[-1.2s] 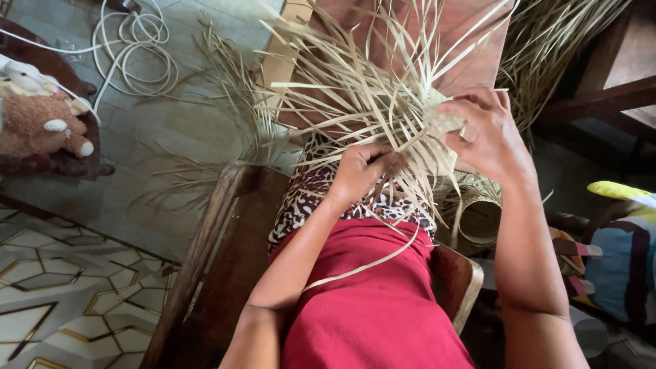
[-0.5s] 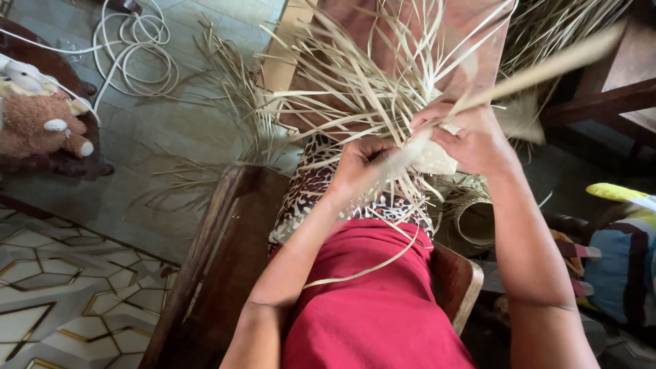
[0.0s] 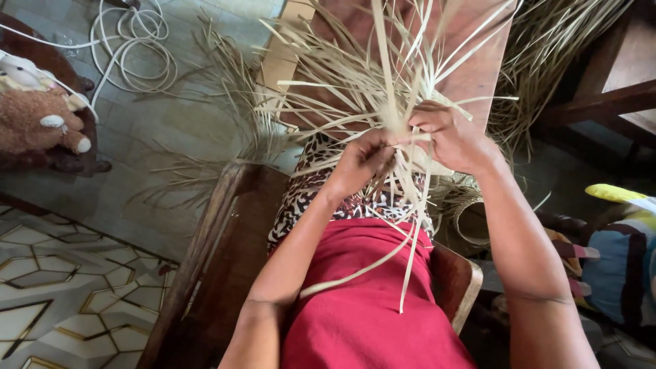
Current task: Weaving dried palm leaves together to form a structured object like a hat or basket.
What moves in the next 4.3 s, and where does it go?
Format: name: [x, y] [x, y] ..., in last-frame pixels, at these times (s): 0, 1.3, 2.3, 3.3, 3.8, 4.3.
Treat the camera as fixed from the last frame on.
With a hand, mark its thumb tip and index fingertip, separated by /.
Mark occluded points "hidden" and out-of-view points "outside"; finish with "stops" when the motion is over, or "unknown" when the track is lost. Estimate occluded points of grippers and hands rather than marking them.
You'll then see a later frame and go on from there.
partly woven palm leaf piece with loose strips: [412, 131] [422, 133] [422, 134] [427, 132] [422, 133] [420, 133]
left hand: [392, 153]/[396, 151] [404, 156]/[409, 160] [413, 159]/[408, 164] [416, 146]/[411, 151] [421, 154]/[421, 152] [415, 151]/[424, 149]
right hand: [399, 140]/[406, 142] [413, 134]/[408, 140] [416, 154]/[409, 137] [422, 160]/[430, 148] [436, 134]/[418, 138] [431, 146]/[434, 142]

